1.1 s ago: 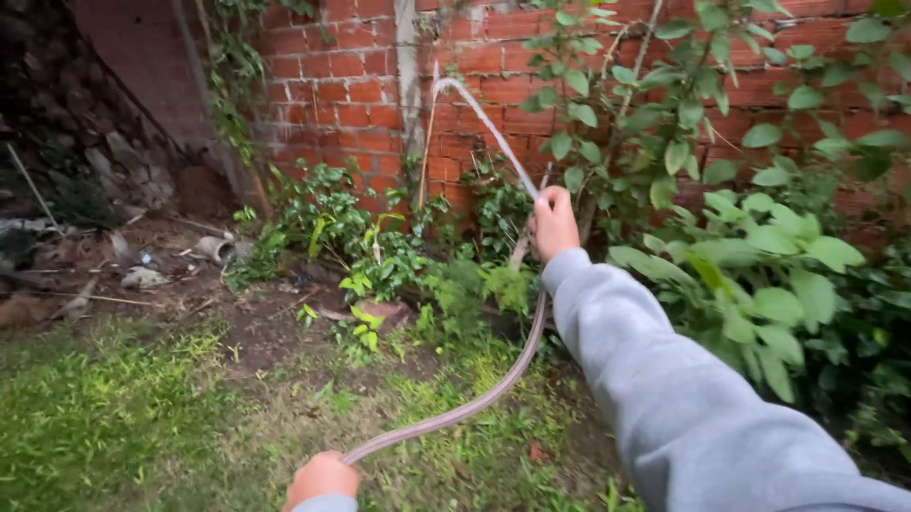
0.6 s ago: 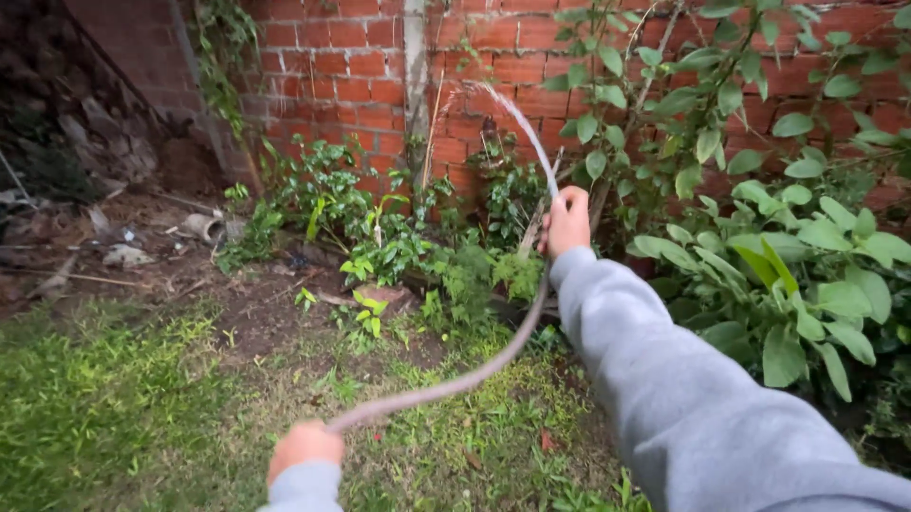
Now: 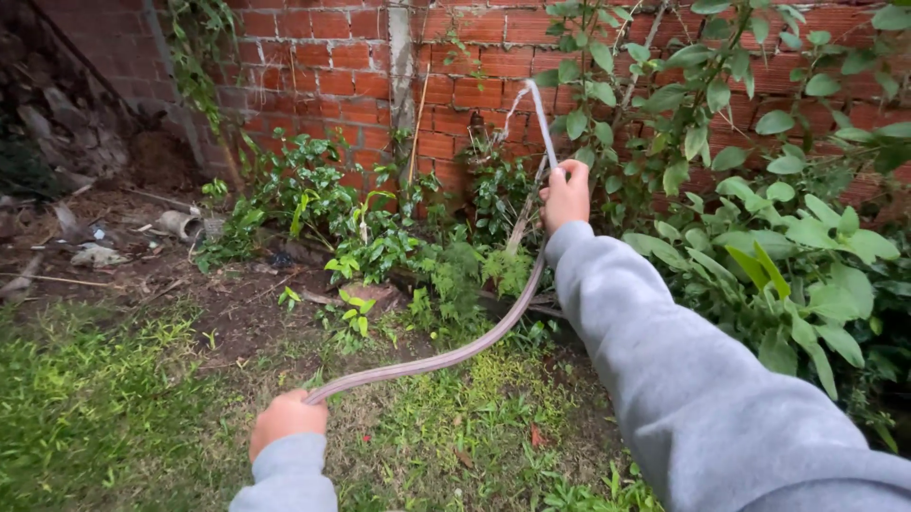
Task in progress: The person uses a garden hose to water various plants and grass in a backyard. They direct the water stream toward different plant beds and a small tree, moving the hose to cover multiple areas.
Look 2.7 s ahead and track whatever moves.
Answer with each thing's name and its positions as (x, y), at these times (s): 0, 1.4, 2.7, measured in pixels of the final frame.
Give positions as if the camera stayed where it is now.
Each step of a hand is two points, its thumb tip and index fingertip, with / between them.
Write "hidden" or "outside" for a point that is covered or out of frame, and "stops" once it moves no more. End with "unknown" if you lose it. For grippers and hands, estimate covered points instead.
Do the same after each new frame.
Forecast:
pinkish-gray garden hose: (480, 344) (474, 376) (423, 400)
left hand: (312, 395)/(317, 411) (322, 412)/(328, 450) (280, 449)/(276, 481)
right hand: (560, 173)/(559, 168) (533, 164)/(528, 164) (423, 158)/(419, 161)

